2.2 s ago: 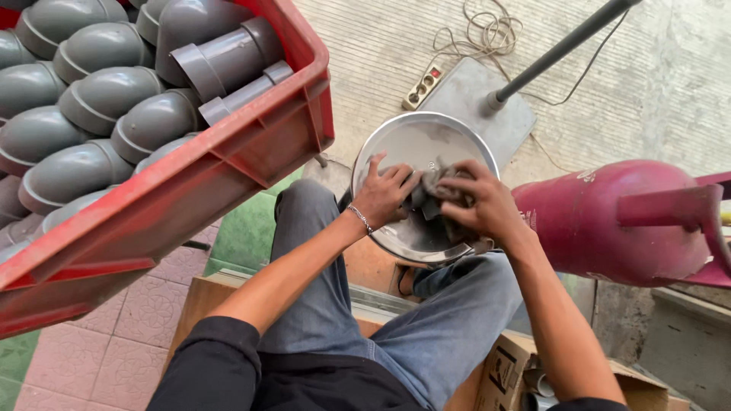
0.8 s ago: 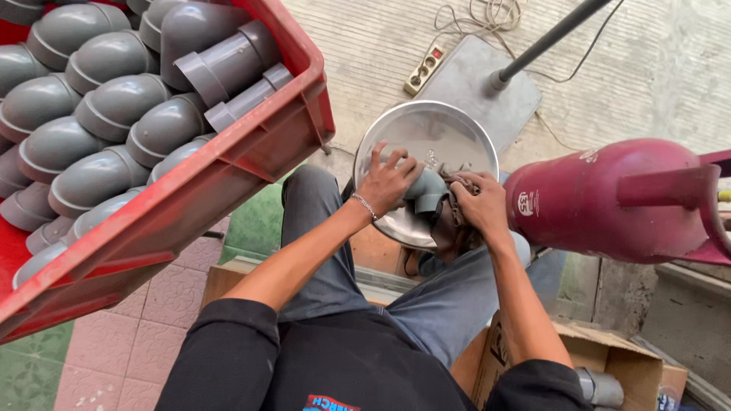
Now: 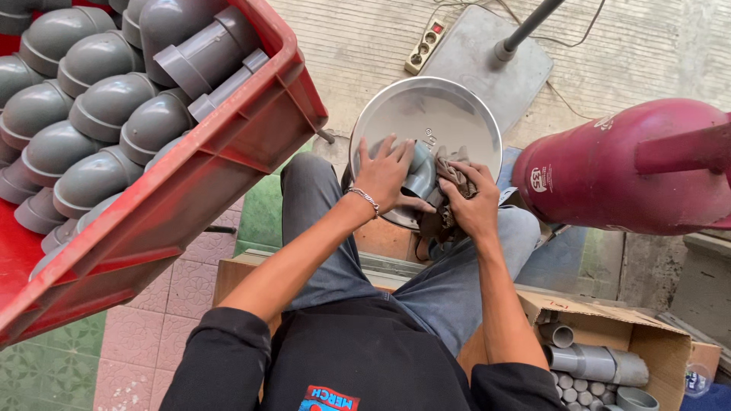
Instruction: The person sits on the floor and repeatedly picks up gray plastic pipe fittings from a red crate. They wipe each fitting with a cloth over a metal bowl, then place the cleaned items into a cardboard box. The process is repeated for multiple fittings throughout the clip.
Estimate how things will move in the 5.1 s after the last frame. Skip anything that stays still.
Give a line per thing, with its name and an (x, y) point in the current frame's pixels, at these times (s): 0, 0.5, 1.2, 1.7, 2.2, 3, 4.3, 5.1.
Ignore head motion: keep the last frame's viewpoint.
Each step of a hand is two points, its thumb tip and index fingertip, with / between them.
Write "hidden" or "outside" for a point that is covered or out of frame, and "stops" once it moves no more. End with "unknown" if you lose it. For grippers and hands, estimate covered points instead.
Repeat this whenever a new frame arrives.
dirty brown cloth rag: (448, 200) (446, 204) (444, 203) (447, 185) (433, 193) (440, 187) (444, 202) (444, 189)
left hand: (430, 214)/(412, 144) (424, 208)/(429, 150) (418, 207)/(423, 147) (417, 209)/(424, 146) (413, 207)/(426, 146) (414, 209)/(424, 147) (415, 201)/(408, 147) (405, 202)/(406, 154)
right hand: (441, 181)/(450, 162) (441, 179)/(450, 164) (439, 200)/(440, 181) (442, 176)/(443, 160) (421, 201)/(419, 184) (440, 176)/(443, 158) (444, 171)/(451, 154) (449, 158)/(458, 139)

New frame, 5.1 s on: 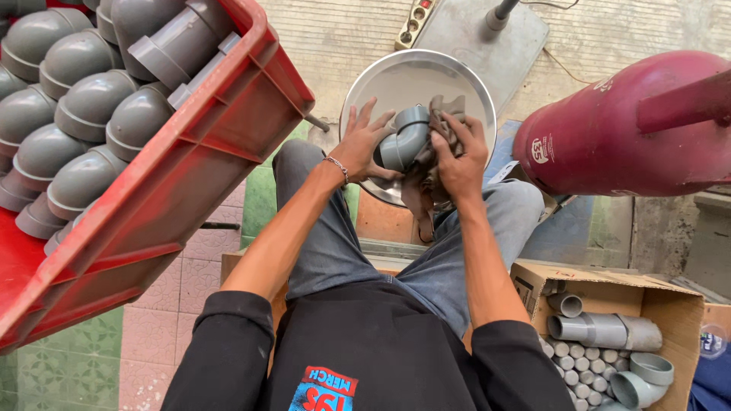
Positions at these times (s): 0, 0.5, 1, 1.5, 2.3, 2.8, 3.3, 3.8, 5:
gray plastic elbow pipe fitting: (404, 139) (403, 128) (404, 120) (399, 121) (390, 135) (399, 134) (397, 138) (406, 129) (403, 141)
dirty brown cloth rag: (435, 162) (408, 178) (406, 176) (417, 161) (429, 166) (415, 171) (421, 164) (410, 169) (437, 156)
left hand: (399, 180)/(396, 132) (400, 170)/(392, 133) (399, 167)/(393, 130) (391, 171)/(380, 111) (382, 112)/(388, 113) (391, 151)/(392, 117) (385, 157)/(400, 115) (389, 147)/(401, 107) (396, 150)/(409, 132)
right hand: (437, 129)/(445, 109) (402, 169)/(400, 151) (409, 157)/(410, 136) (415, 155)/(418, 133) (430, 165)/(428, 140) (410, 169)/(415, 146) (422, 152)/(423, 132) (409, 167)/(407, 150) (429, 131)/(431, 114)

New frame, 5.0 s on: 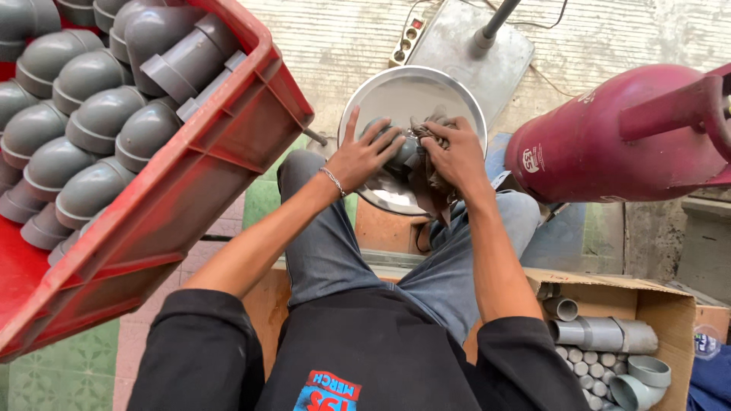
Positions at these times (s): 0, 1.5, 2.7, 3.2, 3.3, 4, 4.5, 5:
gray plastic elbow pipe fitting: (399, 150) (410, 148) (418, 147) (412, 146) (410, 144) (418, 146) (418, 146) (411, 153)
dirty brown cloth rag: (432, 163) (435, 169) (417, 190) (424, 167) (422, 162) (423, 195) (415, 171) (447, 182)
left hand: (392, 159)/(404, 141) (405, 181)/(395, 136) (403, 176)/(399, 133) (406, 180)/(397, 134) (404, 179)/(396, 133) (405, 180)/(394, 135) (401, 179)/(399, 135) (389, 169)/(409, 125)
right hand: (423, 140)/(424, 124) (434, 157)/(445, 138) (415, 186)/(415, 172) (421, 166)/(423, 148) (417, 166)/(418, 146) (421, 192)/(421, 175) (413, 177)/(413, 159) (438, 189)/(431, 171)

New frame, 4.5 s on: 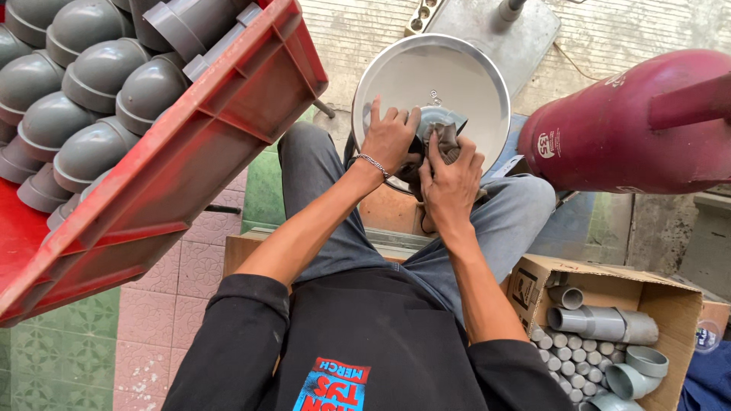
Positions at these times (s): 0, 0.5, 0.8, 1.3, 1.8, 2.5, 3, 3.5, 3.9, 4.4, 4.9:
gray plastic elbow pipe fitting: (435, 123) (427, 131) (428, 136) (420, 138) (422, 124) (420, 126) (411, 128) (413, 134) (420, 132) (414, 135) (418, 143)
dirty brown cloth rag: (434, 151) (467, 164) (452, 128) (441, 117) (453, 138) (460, 136) (448, 143) (434, 135) (447, 130) (428, 115) (419, 117)
left hand: (414, 158)/(416, 111) (402, 147)/(427, 100) (408, 118)/(425, 101) (410, 111)/(417, 109) (413, 102)/(422, 94) (397, 144)/(403, 99) (398, 153)/(400, 106) (400, 158)/(406, 110) (404, 159)/(404, 108) (405, 162)/(409, 113) (404, 155)/(413, 113)
right hand: (431, 156)/(433, 137) (456, 171)/(450, 151) (450, 131)/(440, 121) (441, 138)/(427, 130) (455, 150)/(446, 127) (453, 138)/(460, 112) (445, 122)/(456, 98) (429, 120)/(432, 104) (444, 118)/(448, 106) (422, 117)/(418, 98) (420, 135)/(411, 122)

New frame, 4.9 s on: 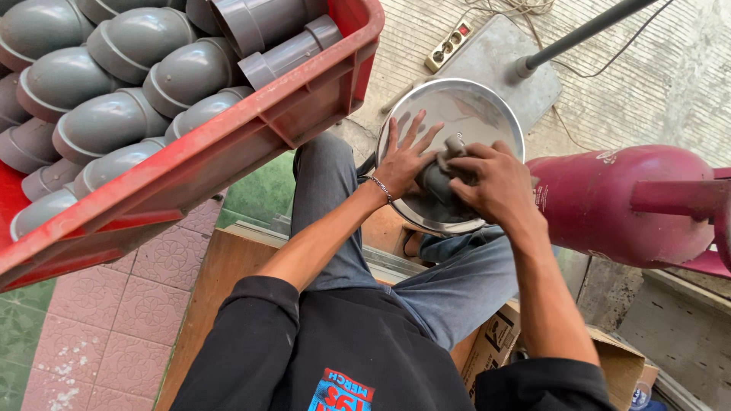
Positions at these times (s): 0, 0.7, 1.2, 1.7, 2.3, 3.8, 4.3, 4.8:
gray plastic elbow pipe fitting: (437, 180) (440, 179) (440, 181) (450, 187) (460, 183) (425, 165) (423, 173) (270, 129)
dirty brown cloth rag: (459, 166) (466, 162) (455, 170) (472, 156) (490, 192) (461, 123) stops
left hand: (420, 188)/(439, 152) (425, 198)/(447, 150) (428, 186)/(458, 151) (428, 196)/(455, 156) (440, 205)/(442, 161) (397, 185)/(410, 139) (407, 196)/(407, 147) (271, 187)/(228, 80)
right hand: (453, 181)/(447, 166) (455, 180)/(450, 167) (450, 194)/(445, 186) (474, 175)/(458, 162) (499, 202)/(506, 180) (432, 173)/(452, 133) (428, 206)/(428, 153) (315, 186)/(266, 83)

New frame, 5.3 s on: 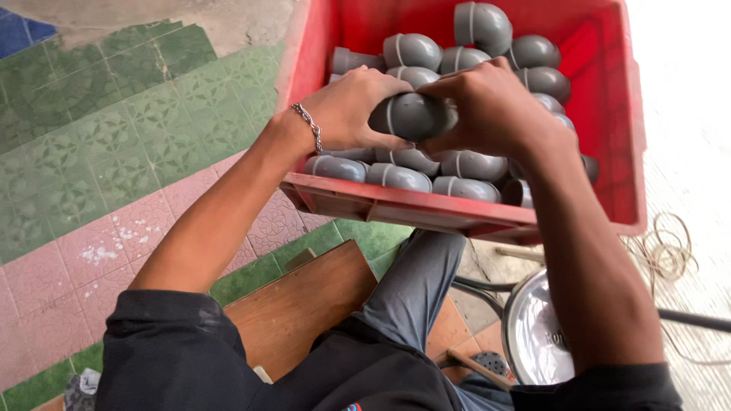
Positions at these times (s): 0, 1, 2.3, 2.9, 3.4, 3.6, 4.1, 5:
gray plastic elbow pipe fitting: (411, 116) (347, 133) hidden hidden hidden hidden hidden hidden
left hand: (409, 150)/(417, 99) (328, 155)/(339, 114) outside outside outside outside outside outside
right hand: (438, 149)/(423, 111) (352, 157)/(357, 131) outside outside outside outside outside outside

